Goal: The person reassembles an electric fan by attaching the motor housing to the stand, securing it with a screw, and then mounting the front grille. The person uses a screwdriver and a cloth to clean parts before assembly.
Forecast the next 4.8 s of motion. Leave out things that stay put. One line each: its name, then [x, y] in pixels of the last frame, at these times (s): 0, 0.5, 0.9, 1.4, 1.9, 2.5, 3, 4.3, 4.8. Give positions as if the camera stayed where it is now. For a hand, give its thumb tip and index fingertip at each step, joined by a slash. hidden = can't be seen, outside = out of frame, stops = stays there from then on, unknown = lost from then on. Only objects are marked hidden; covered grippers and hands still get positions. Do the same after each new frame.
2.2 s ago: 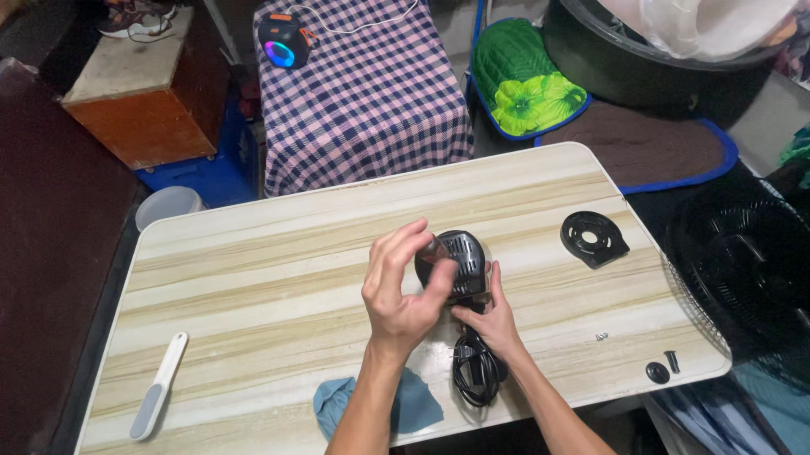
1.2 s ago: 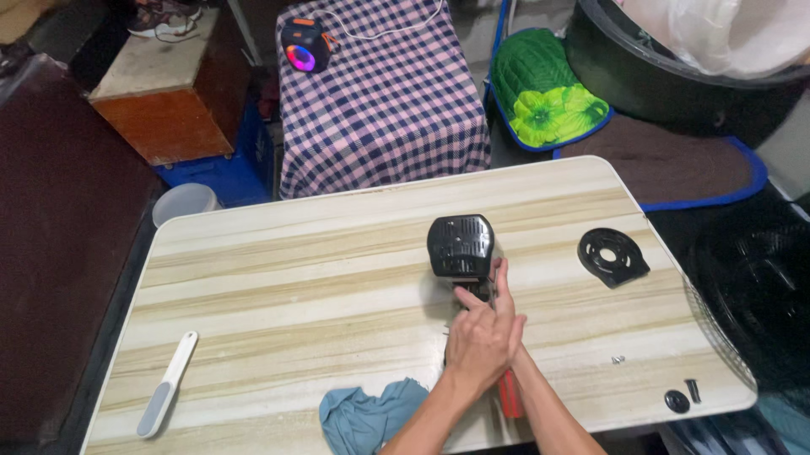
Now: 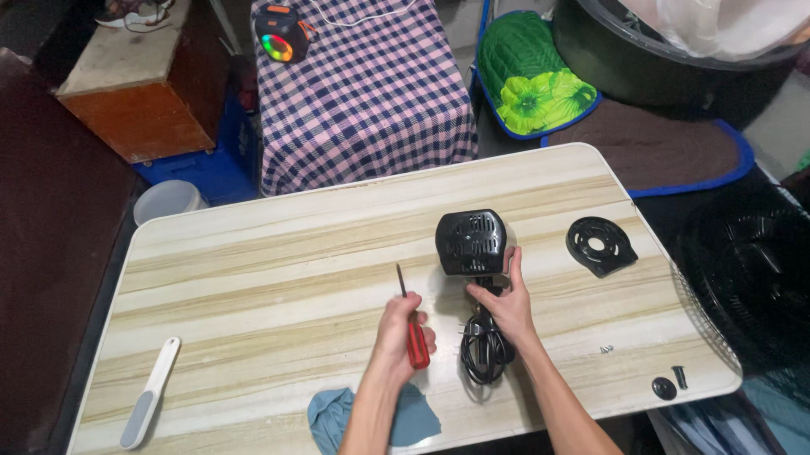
black fan motor housing with cord: [472, 248] [479, 249] [482, 253] [483, 258] [482, 262] [487, 260] [475, 263] [470, 270] [462, 271]
red-handled screwdriver: [413, 326] [421, 298] [423, 294] [406, 297] [404, 294] [407, 309] [392, 321] [387, 326] [382, 354]
left hand: [416, 297]/[412, 293] [424, 318]/[412, 287] [420, 313]/[411, 289] [409, 300]/[401, 278] [391, 277]/[391, 293] [399, 312]/[392, 290] [386, 317]/[388, 320] [382, 329]/[383, 327] [384, 336]/[401, 343]
right hand: [471, 286]/[523, 247] [476, 292]/[527, 247] [477, 295]/[532, 247] [481, 302]/[536, 243] [479, 305]/[533, 247] [484, 305]/[537, 247] [476, 308]/[522, 250] [471, 312]/[518, 253] [487, 316]/[507, 252]

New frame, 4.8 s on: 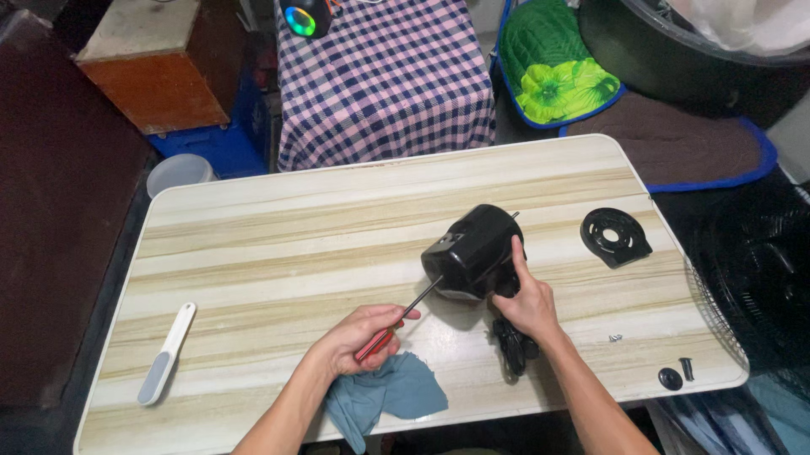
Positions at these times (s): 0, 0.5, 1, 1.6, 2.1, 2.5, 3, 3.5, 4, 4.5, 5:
black fan motor housing with cord: [475, 253] [463, 258] [458, 265] [462, 262] [450, 270] [445, 269] [450, 261] [459, 262] [439, 258] stops
red-handled screwdriver: [394, 327] [390, 329] [392, 336] [404, 317] [370, 322] [334, 297] [324, 312] stops
left hand: [397, 310]/[412, 318] [388, 314]/[409, 323] [389, 326]/[404, 328] [394, 321]/[401, 312] [367, 321]/[367, 312] [324, 307]/[318, 298] [431, 289]/[430, 276] [490, 289]/[452, 220] [469, 289]/[406, 237] [450, 294]/[393, 248] [445, 277]/[411, 237]
right hand: [497, 297]/[521, 236] [490, 302]/[505, 241] [485, 308]/[489, 245] [485, 304]/[495, 241] [471, 307]/[490, 240] [443, 306]/[487, 243] [526, 295]/[533, 296] [485, 325]/[504, 324] [499, 305]/[512, 288] [482, 305]/[506, 285] [491, 294]/[510, 273]

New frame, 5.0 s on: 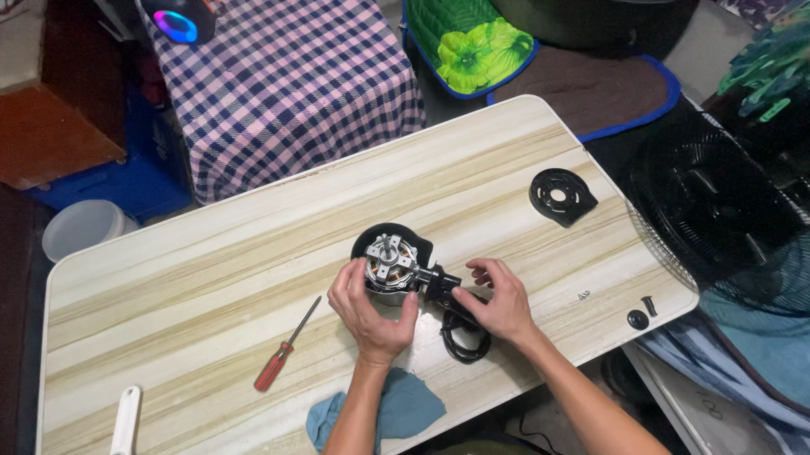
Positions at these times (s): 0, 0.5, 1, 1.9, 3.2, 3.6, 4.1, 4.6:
round black motor cover plate: [562, 197] [562, 197] [562, 197] [531, 219] [478, 286] [420, 344] [392, 396] [373, 364]
blue cleaning cloth: [386, 408] [386, 408] [386, 408] [386, 408] [386, 408] [367, 405] [356, 370] [299, 414]
left hand: [409, 291]/[364, 260] [538, 242]/[537, 238] [610, 292]/[609, 290] [489, 248]/[487, 252] [450, 311]/[438, 294] [367, 424]/[345, 403] [358, 411]/[347, 386] [257, 417]/[252, 415]
right hand: [456, 291]/[471, 265] [586, 243]/[590, 240] [643, 232]/[644, 232] [551, 242]/[551, 217] [542, 265]/[479, 266] [455, 322]/[393, 334] [379, 375]/[343, 389] [380, 350]/[359, 359]

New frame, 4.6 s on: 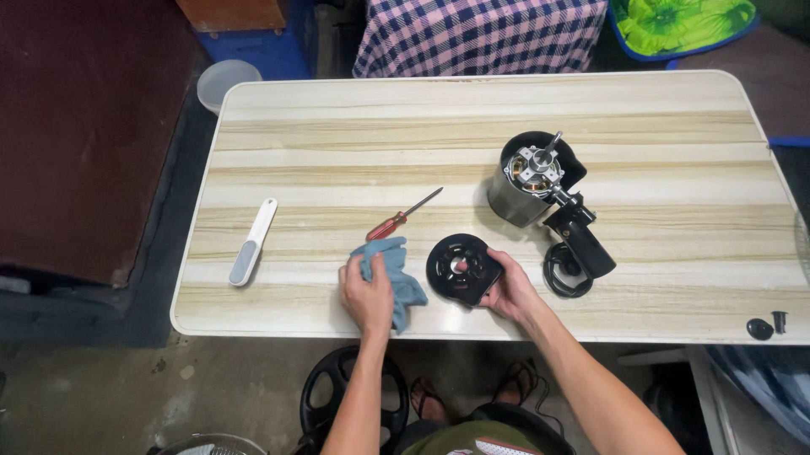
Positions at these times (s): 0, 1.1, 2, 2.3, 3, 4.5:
round black motor cover plate: [462, 269] [472, 260] [463, 252] [471, 224] [478, 266] [476, 253]
blue cleaning cloth: [392, 278] [398, 224] [405, 241] [433, 239] [411, 228] [458, 270]
left hand: [377, 254]/[368, 255] [399, 218]/[380, 213] [394, 206]/[408, 200] [453, 241]/[434, 223] [401, 239]/[387, 226] [446, 283]/[446, 272]
right hand: [490, 248]/[464, 251] [505, 224]/[483, 237] [449, 300]/[454, 219] [477, 223]/[437, 220] [513, 223]/[448, 247] [514, 224]/[467, 245]

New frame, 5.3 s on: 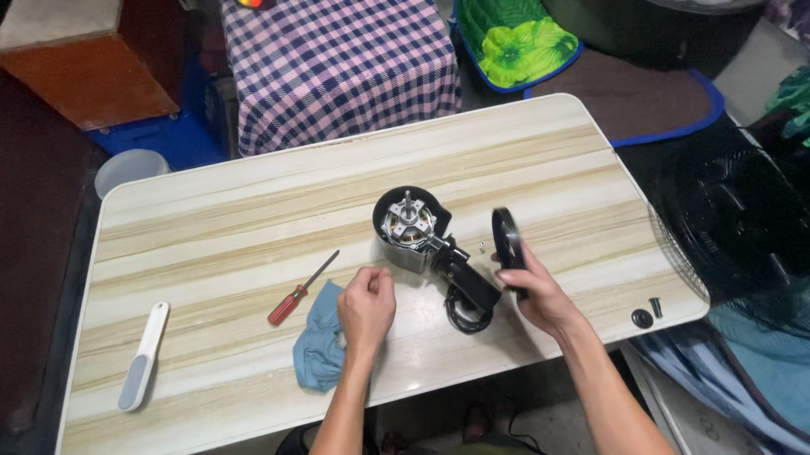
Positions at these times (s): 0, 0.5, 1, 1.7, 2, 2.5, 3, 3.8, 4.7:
black fan motor housing with cord: [410, 229] [410, 229] [410, 229] [410, 229] [410, 229] [410, 229] [410, 229] [422, 231] [413, 192]
round black motor cover plate: [509, 250] [434, 199] [414, 203] [416, 209] [419, 213] [415, 215] [422, 219] [422, 216] [368, 211]
left hand: [386, 268]/[383, 270] [407, 205]/[388, 187] [386, 208]/[373, 200] [386, 207]/[383, 188] [389, 201]/[388, 194] [384, 202]/[384, 197] [392, 204]/[391, 199] [390, 197]/[385, 193] [317, 148]/[365, 159]
right hand: [503, 274]/[498, 234] [441, 243]/[464, 168] [419, 243]/[450, 169] [417, 246]/[446, 184] [417, 251]/[450, 188] [442, 221]/[449, 209] [453, 213]/[455, 202] [429, 272]/[436, 211] [446, 225]/[418, 245]

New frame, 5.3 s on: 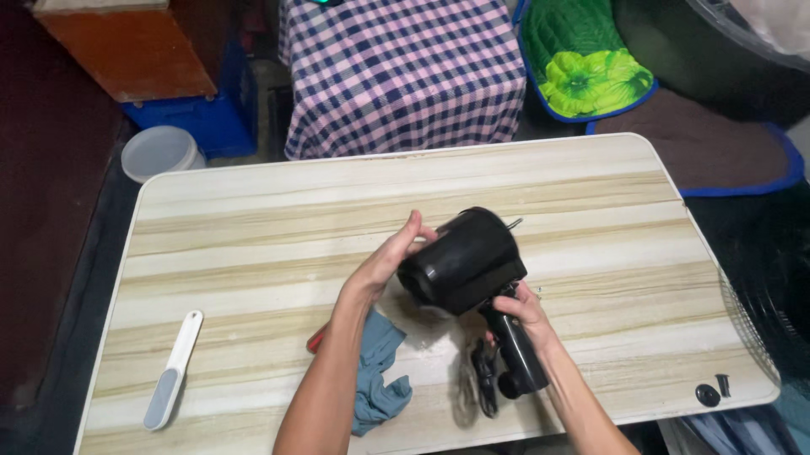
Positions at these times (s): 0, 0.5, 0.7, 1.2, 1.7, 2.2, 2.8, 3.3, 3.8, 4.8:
black fan motor housing with cord: [463, 263] [473, 290] [471, 284] [468, 275] [488, 294] [486, 294] [490, 297] [494, 293] stops
round black motor cover plate: [499, 239] [476, 276] [473, 271] [473, 260] [487, 280] [484, 281] [487, 283] [493, 283] [493, 283] [494, 273]
left hand: [411, 217]/[436, 241] [438, 258]/[447, 263] [438, 252]/[447, 254] [489, 334]/[493, 338] [469, 294]/[447, 278] [473, 292]/[448, 277] [473, 295]/[442, 276] [496, 253]/[496, 244] [503, 256]/[504, 244] [481, 256]/[479, 254]
right hand: [492, 296]/[487, 278] [487, 335]/[495, 279] [483, 329]/[494, 279] [487, 324]/[496, 270] [493, 339]/[514, 291] [555, 303]/[561, 290] [541, 270]/[537, 264] [513, 252]/[507, 249] [511, 247]/[502, 240] [470, 308]/[505, 256]

